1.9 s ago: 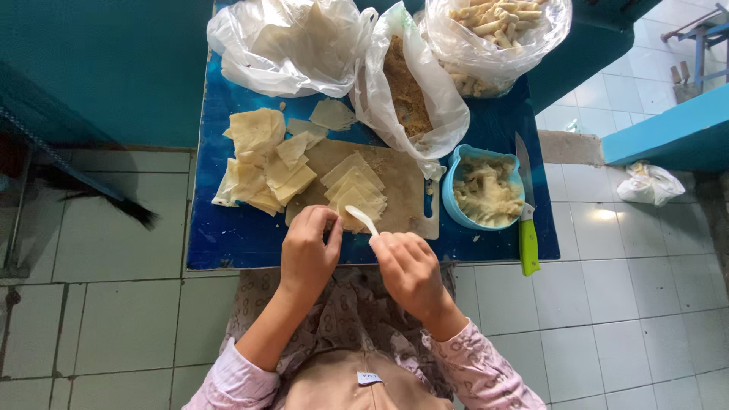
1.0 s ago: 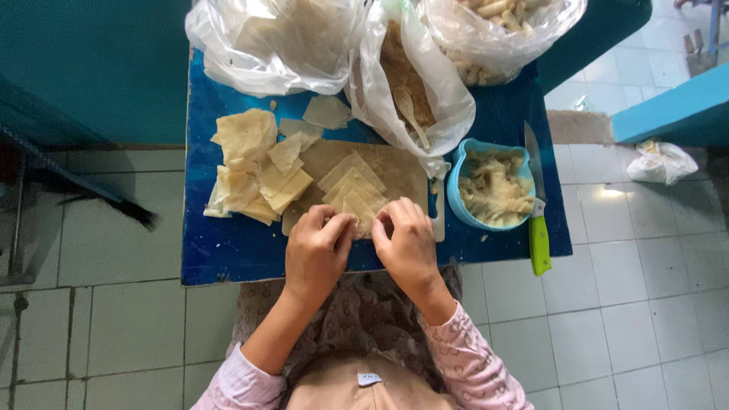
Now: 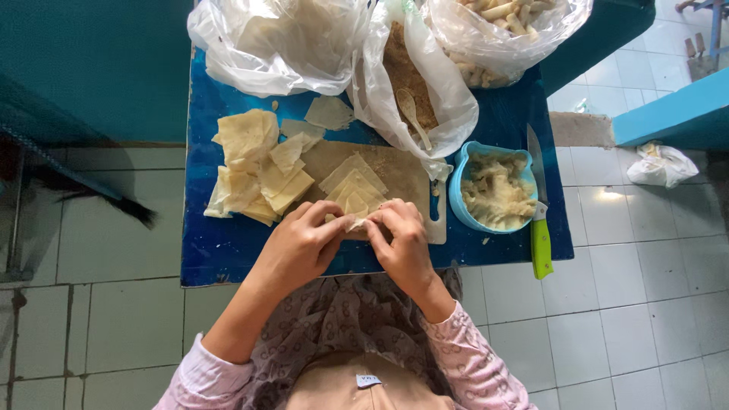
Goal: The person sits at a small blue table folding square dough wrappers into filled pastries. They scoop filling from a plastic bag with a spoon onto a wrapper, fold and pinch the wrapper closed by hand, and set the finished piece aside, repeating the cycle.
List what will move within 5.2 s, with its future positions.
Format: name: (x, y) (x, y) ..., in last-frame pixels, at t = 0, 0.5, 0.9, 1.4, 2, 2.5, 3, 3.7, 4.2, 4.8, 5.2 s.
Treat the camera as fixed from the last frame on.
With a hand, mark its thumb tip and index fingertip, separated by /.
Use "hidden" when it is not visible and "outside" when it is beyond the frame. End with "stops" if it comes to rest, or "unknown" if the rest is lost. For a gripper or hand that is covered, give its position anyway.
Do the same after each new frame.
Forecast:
square dough wrapper: (359, 219) (356, 213) (356, 208) (357, 207) (352, 199) (355, 198) (349, 195) (346, 193) (524, 95) hidden hidden
left hand: (338, 237)/(351, 222) (349, 226)/(347, 216) (350, 211)/(344, 210) (344, 217)/(344, 209) (348, 210)/(348, 187) (333, 225)/(345, 195) (330, 216)/(339, 192) (334, 215)/(335, 200) (338, 212)/(336, 193) (344, 218)/(334, 216) (338, 218)/(329, 213)
right hand: (367, 224)/(369, 220) (361, 224)/(361, 216) (361, 217)/(361, 211) (363, 220)/(364, 200) (359, 215)/(354, 203) (369, 218)/(364, 192) (364, 213)/(359, 188) (357, 200)/(357, 189) (518, 111)/(528, 109) (542, 188)/(547, 192) (492, 200)/(496, 199)

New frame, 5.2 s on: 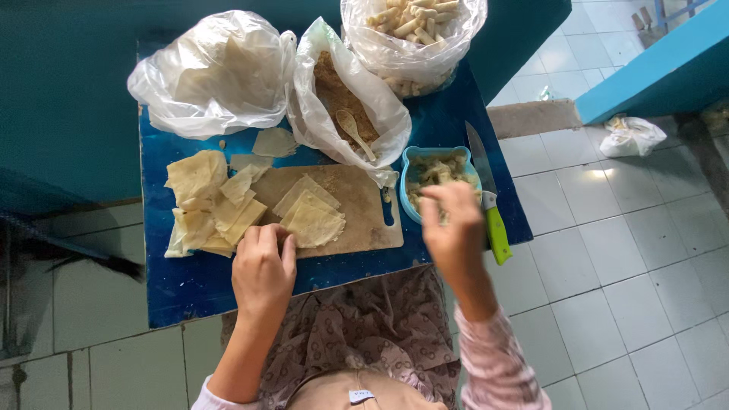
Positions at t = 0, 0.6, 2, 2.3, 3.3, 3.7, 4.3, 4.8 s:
white plastic spoon: (354, 132) (364, 120) (321, 233) (338, 195) (343, 118) stops
left hand: (291, 239)/(282, 236) (289, 232)/(279, 234) (285, 246)/(277, 245) (276, 242)/(272, 238) (303, 231)/(297, 213) (306, 238)/(296, 232) stops
right hand: (428, 197)/(431, 195) (374, 124)/(374, 121) (344, 259)/(336, 247) (348, 226)/(343, 210) (332, 225)/(338, 223) (323, 223)/(323, 211) (321, 239)/(316, 230) (319, 227)/(323, 224)

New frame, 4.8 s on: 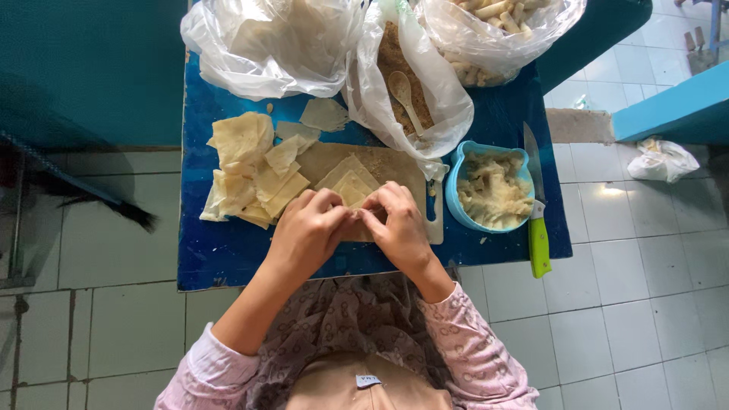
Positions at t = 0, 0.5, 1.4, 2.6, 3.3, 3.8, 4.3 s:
left hand: (351, 221)/(346, 215) (343, 227)/(345, 215) (339, 218)/(350, 207) (339, 208)/(337, 205) (339, 208)/(337, 199) (333, 236)/(348, 209) (335, 234)/(347, 209)
right hand: (364, 212)/(368, 209) (364, 218)/(361, 213) (372, 215)/(362, 205) (359, 209)/(359, 200) (353, 197)/(356, 193) stops

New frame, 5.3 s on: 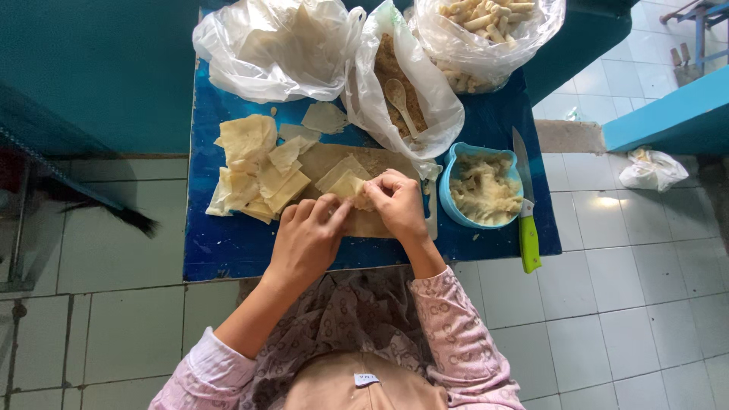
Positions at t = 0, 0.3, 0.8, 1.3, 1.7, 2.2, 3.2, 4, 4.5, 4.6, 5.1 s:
square dough wrapper: (361, 190) (370, 180) (382, 220) (387, 221) (387, 226) (389, 220) hidden hidden hidden hidden hidden
square dough wrapper: (346, 186) (346, 186) (346, 186) (346, 186) (346, 186) (346, 186) (346, 186) (353, 193) (382, 210) stops
left hand: (342, 230)/(351, 200) (339, 229)/(348, 201) (335, 226)/(339, 210) (385, 234)/(383, 226) (379, 242)/(381, 227) (373, 229)/(380, 199) (328, 180)/(327, 169) (334, 175)/(324, 175) (346, 189)/(336, 186) (365, 209)/(348, 207) (362, 213)/(354, 205)
right hand: (367, 184)/(367, 189) (383, 175)/(377, 181) (380, 229)/(388, 230) (397, 234)/(396, 228) (394, 238)/(396, 234) (399, 233)/(397, 207) (524, 3)/outside (375, 201)/(383, 203) (430, 143)/(430, 145) (415, 122)/(422, 124) (412, 107)/(409, 104)

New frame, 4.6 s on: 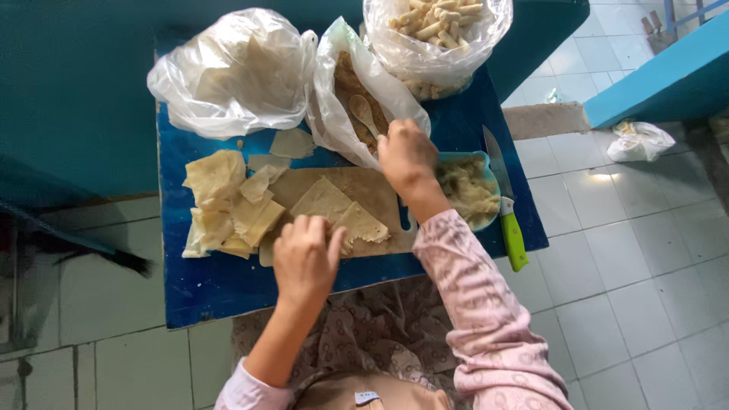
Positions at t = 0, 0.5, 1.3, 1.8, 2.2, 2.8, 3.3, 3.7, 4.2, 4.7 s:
white plastic spoon: (366, 118) (362, 123) (384, 197) (370, 236) (368, 236) (381, 206) (358, 113) stops
left hand: (342, 231)/(325, 231) (339, 235)/(330, 228) (343, 240)/(334, 221) (335, 235)/(325, 221) (337, 236)/(327, 222) (344, 235)/(338, 226) (350, 242)/(345, 233) (353, 236)/(347, 233) (348, 244)/(349, 236) (349, 247)/(349, 237)
right hand: (382, 136)/(390, 136) (377, 121)/(374, 119) (421, 209)/(412, 205) (397, 258)/(393, 246) (395, 273)/(386, 254) (419, 227)/(411, 221) (374, 210)/(383, 210) (375, 219)/(375, 218) (366, 238)/(363, 232) (362, 234)/(366, 231)

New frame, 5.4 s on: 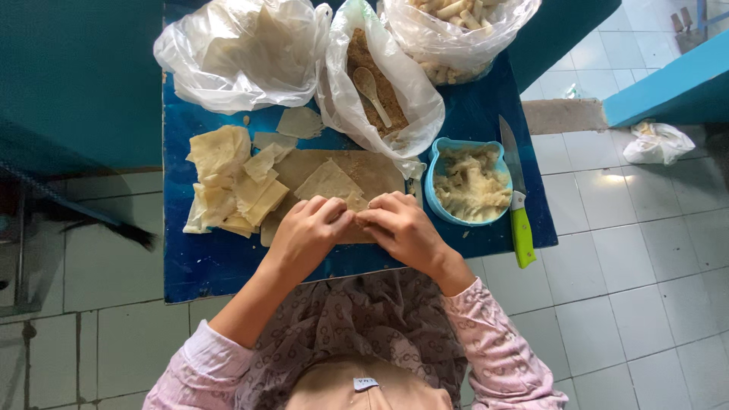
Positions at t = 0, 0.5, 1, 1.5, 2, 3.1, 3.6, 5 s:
square dough wrapper: (355, 208) (355, 210) (356, 221) (357, 224) (357, 223) (352, 216) (351, 208) hidden
square dough wrapper: (329, 183) (329, 183) (329, 183) (329, 183) (329, 183) (329, 183) (329, 183) (343, 202)
left hand: (343, 230)/(348, 217) (344, 223)/(350, 214) (356, 231)/(347, 228) (351, 244)/(354, 230) (352, 226)/(345, 215) (310, 218)/(321, 176) (300, 198)/(301, 161) (327, 216)/(316, 204)
right hand: (370, 228)/(360, 218) (361, 210)/(365, 205) (363, 231)/(364, 225) (365, 234)/(364, 228) (363, 229)/(366, 227) (357, 224)/(356, 208) (363, 212)/(356, 189) (364, 223)/(360, 216)

